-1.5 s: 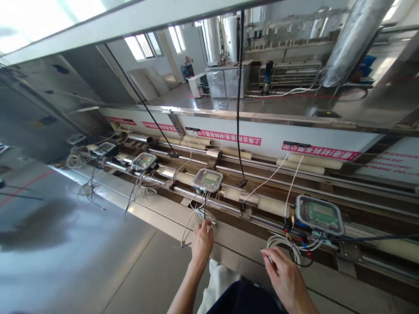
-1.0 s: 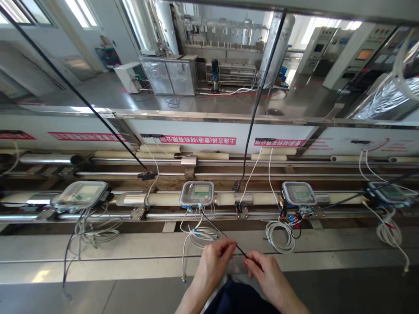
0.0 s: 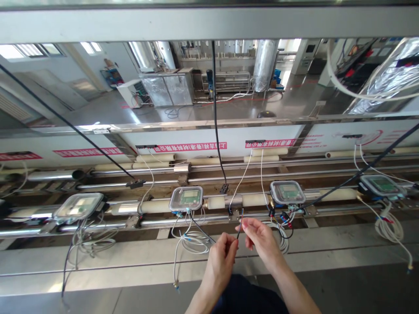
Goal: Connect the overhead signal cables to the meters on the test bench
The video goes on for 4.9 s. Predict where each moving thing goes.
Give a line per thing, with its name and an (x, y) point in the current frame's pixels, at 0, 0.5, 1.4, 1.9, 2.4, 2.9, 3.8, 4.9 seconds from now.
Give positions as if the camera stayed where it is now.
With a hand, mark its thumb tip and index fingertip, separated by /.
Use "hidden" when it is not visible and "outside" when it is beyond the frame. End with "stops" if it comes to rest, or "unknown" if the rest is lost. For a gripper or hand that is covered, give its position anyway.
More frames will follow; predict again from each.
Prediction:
black meter signal lead: (237, 236) (233, 255) (231, 258) (233, 252) (233, 251) (234, 251) (234, 249) (229, 242)
black overhead cable with connector: (223, 188) (223, 188) (223, 188) (223, 188) (223, 188) (223, 188) (223, 188) (222, 221)
left hand: (237, 240)/(236, 249) (233, 223)/(232, 230) (232, 227)/(229, 234) (232, 226)/(229, 234) (230, 227)/(227, 231) (235, 231)/(234, 232) (231, 228)/(230, 232) (227, 225)/(225, 221)
right hand: (245, 222)/(241, 225) (238, 231)/(238, 240) (236, 236)/(234, 242) (239, 233)/(238, 233) (238, 235)/(237, 238) (240, 234)/(240, 239) (241, 232)/(239, 236) (240, 229)/(240, 236)

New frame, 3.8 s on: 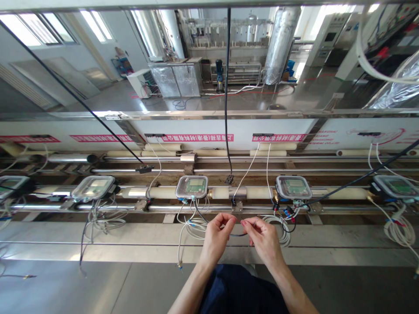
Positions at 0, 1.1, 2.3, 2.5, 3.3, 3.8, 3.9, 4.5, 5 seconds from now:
black meter signal lead: (237, 235) (233, 230) (233, 229) (233, 230) (232, 233) (233, 235) (233, 237) (235, 235) (226, 226)
black overhead cable with connector: (229, 179) (226, 208) (225, 212) (227, 211) (229, 213) (229, 214) (231, 214) (239, 211) (228, 186)
white cable with black connector: (234, 201) (234, 201) (234, 201) (234, 201) (234, 201) (234, 201) (234, 201) (234, 201) (219, 192)
left hand: (234, 216)/(233, 220) (230, 214)/(228, 210) (233, 220)/(227, 214) (230, 219)/(228, 214) (230, 221)/(232, 219) (233, 222)/(232, 217) (232, 226)/(232, 216) (234, 209)/(239, 206) (221, 192)/(220, 192)
right hand: (244, 221)/(242, 225) (243, 219)/(243, 225) (238, 221)/(234, 224) (238, 222)/(233, 222) (238, 223)/(236, 230) (236, 226)/(237, 225) (238, 229)/(239, 229) (252, 225)/(245, 226) (247, 212)/(241, 212)

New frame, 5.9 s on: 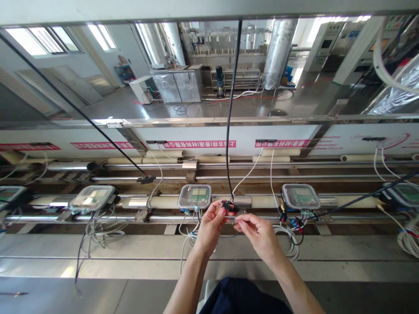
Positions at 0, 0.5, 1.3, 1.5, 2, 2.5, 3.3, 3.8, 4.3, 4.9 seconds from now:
black meter signal lead: (229, 235) (233, 234) (237, 226) (237, 226) (237, 228) (236, 230) (237, 230) (204, 224) (203, 226) (221, 233)
white cable with black connector: (228, 207) (232, 205) (234, 208) (234, 208) (234, 206) (233, 207) (235, 207) (236, 208) (235, 208) (243, 194)
left hand: (226, 210)/(225, 203) (233, 209)/(229, 207) (237, 211)/(232, 213) (237, 211)/(232, 212) (236, 211)/(231, 210) (239, 212)/(230, 209) (240, 213)/(230, 212) (241, 214)/(231, 213) (240, 214)/(232, 212) (208, 276)/(206, 270)
right hand: (240, 222)/(235, 221) (243, 216)/(243, 219) (245, 218)/(240, 217) (244, 221)/(237, 218) (244, 219)/(241, 214) (246, 218)/(241, 213) (245, 215)/(245, 219) (247, 217)/(242, 220) (246, 217)/(243, 220) (255, 228)/(257, 214)

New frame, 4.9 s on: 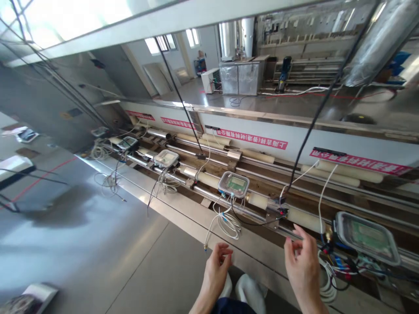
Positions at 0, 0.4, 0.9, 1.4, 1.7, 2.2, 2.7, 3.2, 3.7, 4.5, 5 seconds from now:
black meter signal lead: (153, 189) (153, 189) (148, 195) (154, 192) (155, 201) (171, 199) (172, 197) (174, 195) (173, 200) (165, 199) (162, 199)
left hand: (229, 254)/(228, 248) (164, 250)/(168, 247) (140, 205)/(142, 204) (148, 187)/(149, 186) (137, 186)/(143, 185) (156, 193)/(153, 196) (154, 190)/(152, 197) (156, 189)/(152, 194) (158, 195)/(157, 199) (161, 179)/(163, 182) (157, 176)/(160, 182)
right hand: (288, 238)/(295, 226) (196, 238)/(195, 230) (177, 227)/(175, 226) (177, 201)/(176, 202) (166, 198)/(168, 199) (164, 186)/(168, 185) (172, 182)/(177, 185) (189, 183)/(191, 186) (169, 177)/(173, 181) (157, 181)/(160, 186) (155, 181)/(158, 185)

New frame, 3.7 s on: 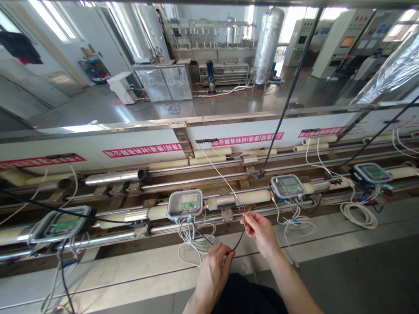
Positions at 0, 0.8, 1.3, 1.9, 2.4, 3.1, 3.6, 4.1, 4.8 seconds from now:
black meter signal lead: (238, 243) (235, 250) (233, 252) (233, 255) (237, 245) (240, 247) (243, 241) (240, 241) (227, 238)
white cable with black connector: (240, 208) (240, 208) (240, 208) (240, 208) (240, 208) (240, 208) (240, 207) (235, 204) (221, 206)
left hand: (232, 250)/(233, 257) (238, 225)/(238, 227) (235, 225)/(235, 231) (237, 228)/(236, 233) (241, 228)/(239, 232) (246, 228)/(243, 231) (242, 214)/(243, 206) (239, 207)/(238, 203) (220, 208)/(219, 201)
right hand: (246, 215)/(245, 218) (239, 231)/(237, 236) (241, 233)/(236, 235) (238, 237)/(237, 246) (245, 235)/(249, 237) (249, 232)/(247, 236) (258, 226)/(257, 231) (258, 224)/(257, 230) (239, 216)/(239, 221)

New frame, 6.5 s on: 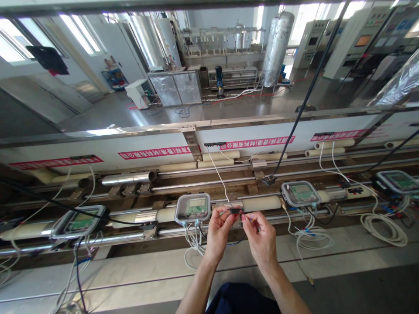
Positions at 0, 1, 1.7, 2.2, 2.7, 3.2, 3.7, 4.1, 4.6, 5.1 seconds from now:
black meter signal lead: (234, 242) (234, 244) (234, 245) (233, 246) (234, 245) (242, 243) (256, 234) (246, 231) (240, 237) (241, 240)
white cable with black connector: (236, 211) (235, 213) (234, 213) (234, 213) (233, 212) (239, 212) (240, 219) (241, 228) stops
black overhead cable with connector: (270, 181) (270, 181) (270, 181) (270, 181) (270, 181) (270, 181) (268, 179) (248, 190) (242, 203) (241, 206)
left hand: (234, 215)/(228, 211) (234, 218)/(227, 214) (234, 218)/(227, 214) (233, 218)/(228, 215) (234, 217)/(227, 214) (237, 216)/(237, 213) (270, 188)/(270, 178) (250, 196)/(245, 189) (246, 211)/(240, 204) (245, 214)/(240, 207)
right hand: (245, 218)/(245, 223) (244, 222)/(242, 224) (243, 222)/(242, 227) (242, 223)/(241, 226) (244, 221)/(243, 224) (257, 223)/(255, 223) (271, 223)/(267, 224) (269, 217)/(265, 218) (254, 216)/(252, 218) (253, 218)/(249, 221)

